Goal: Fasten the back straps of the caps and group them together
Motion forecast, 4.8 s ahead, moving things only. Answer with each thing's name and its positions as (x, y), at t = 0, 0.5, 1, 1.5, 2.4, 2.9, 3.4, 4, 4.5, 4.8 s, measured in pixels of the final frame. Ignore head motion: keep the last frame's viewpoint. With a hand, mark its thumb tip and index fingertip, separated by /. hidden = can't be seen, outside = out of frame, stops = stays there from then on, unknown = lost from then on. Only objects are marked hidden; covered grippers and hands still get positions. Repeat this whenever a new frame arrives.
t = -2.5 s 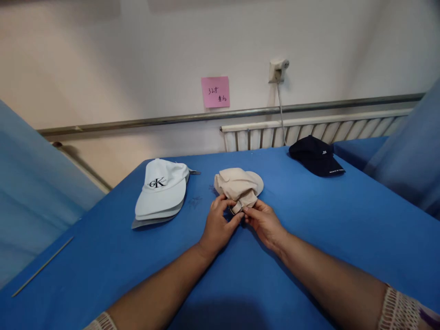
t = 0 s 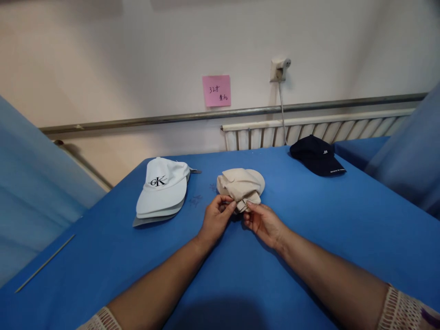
left hand: (237, 203)/(232, 203) (243, 208)/(237, 202) (244, 207)/(235, 204) (244, 207)/(236, 201) (246, 210)/(243, 206) (244, 210)/(239, 205) (240, 205)/(232, 204) (244, 211)/(238, 209) (242, 207)/(234, 202) (239, 205)/(231, 202)
right hand: (247, 202)/(247, 204) (249, 201)/(250, 199) (245, 205)/(249, 200) (246, 204)/(248, 200) (245, 207)/(246, 200) (241, 210)/(244, 199) (244, 207)/(245, 204) (244, 208)/(243, 207) (256, 193)/(253, 199) (261, 193)/(260, 194)

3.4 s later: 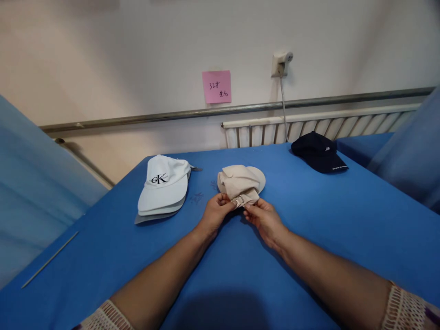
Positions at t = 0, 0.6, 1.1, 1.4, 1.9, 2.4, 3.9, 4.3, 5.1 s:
beige baseball cap: (241, 183) (243, 185) (242, 183) (242, 183) (244, 182) (248, 188) (246, 189) (242, 192) (242, 199)
left hand: (240, 202)/(233, 201) (244, 209)/(239, 207) (242, 204)/(234, 200) (240, 202)/(232, 199) (237, 202)/(231, 199) (238, 211)/(240, 209) (231, 205)/(228, 206) (223, 202)/(221, 202) (224, 200)/(222, 203)
right hand: (245, 204)/(246, 201) (245, 205)/(244, 205) (257, 191)/(254, 196) (262, 190)/(260, 191) (256, 197)/(259, 194) (265, 195)/(270, 181) (269, 188)/(266, 187) (265, 193)/(262, 191) (257, 199)/(256, 192)

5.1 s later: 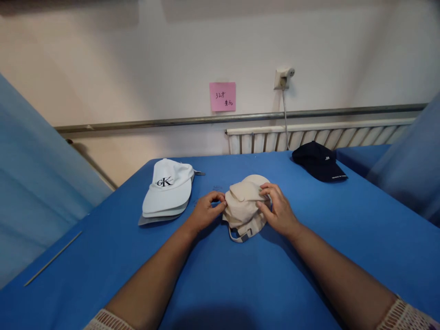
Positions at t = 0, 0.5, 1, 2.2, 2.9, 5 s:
beige baseball cap: (245, 204) (245, 202) (241, 213) (245, 204) (254, 200) hidden
left hand: (228, 204)/(226, 206) (224, 198)/(219, 203) (214, 190)/(212, 194) (203, 193)/(210, 197) (231, 216)/(234, 212) (228, 214)/(229, 215)
right hand: (260, 204)/(260, 197) (266, 195)/(266, 195) (268, 196)/(267, 193) (277, 197)/(280, 197) (287, 203)/(289, 197) unknown

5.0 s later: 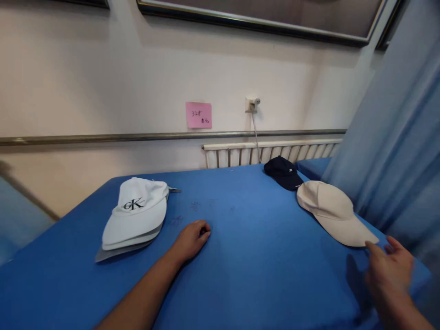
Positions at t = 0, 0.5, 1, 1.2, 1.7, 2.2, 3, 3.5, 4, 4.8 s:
white CK baseball cap: (137, 207) (138, 208) (121, 196) (135, 174) (229, 207) (225, 218) (216, 208) (215, 210) (215, 205) (213, 206)
left hand: (210, 233)/(211, 234) (168, 223)/(157, 204) (134, 213)/(128, 198) (145, 208)/(142, 192) (190, 218)/(197, 205) (204, 234)/(211, 215) (218, 236)/(227, 230) (232, 247)/(232, 250) (213, 234)/(219, 233) (229, 232)/(228, 236)

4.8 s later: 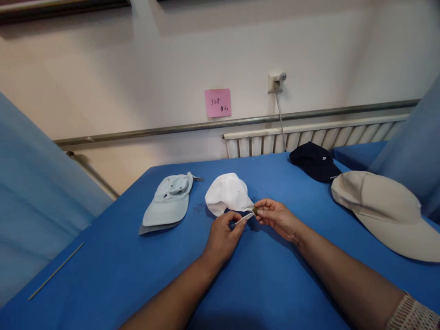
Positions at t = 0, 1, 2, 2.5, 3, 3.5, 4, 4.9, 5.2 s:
left hand: (245, 221)/(244, 225) (244, 226)/(245, 232) (247, 229)/(248, 225) (244, 228)/(246, 224) (244, 227)/(245, 223) (236, 222)/(242, 214) (238, 225)/(242, 221) (243, 224)/(238, 211) (243, 224)/(239, 212)
right hand: (257, 213)/(256, 207) (249, 228)/(249, 221) (250, 220)/(253, 223) (252, 214)/(256, 217) (247, 224)/(246, 225) (248, 219)/(249, 219) (250, 217)/(251, 218) (247, 222)/(251, 222) (246, 222)/(251, 222)

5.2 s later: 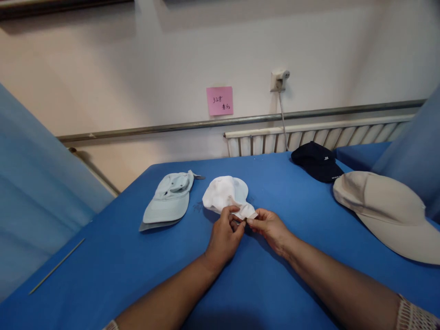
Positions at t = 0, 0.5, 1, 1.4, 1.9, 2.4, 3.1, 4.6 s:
white CK baseball cap: (226, 194) (225, 194) (225, 194) (227, 195) (228, 195) (228, 196) (229, 196) (241, 196)
left hand: (243, 223)/(239, 211) (242, 221)/(237, 210) (245, 227)/(242, 211) (246, 228)/(248, 223) (246, 229)/(250, 224) (248, 227)/(249, 224) (250, 224)/(248, 221) (235, 222)/(240, 217)

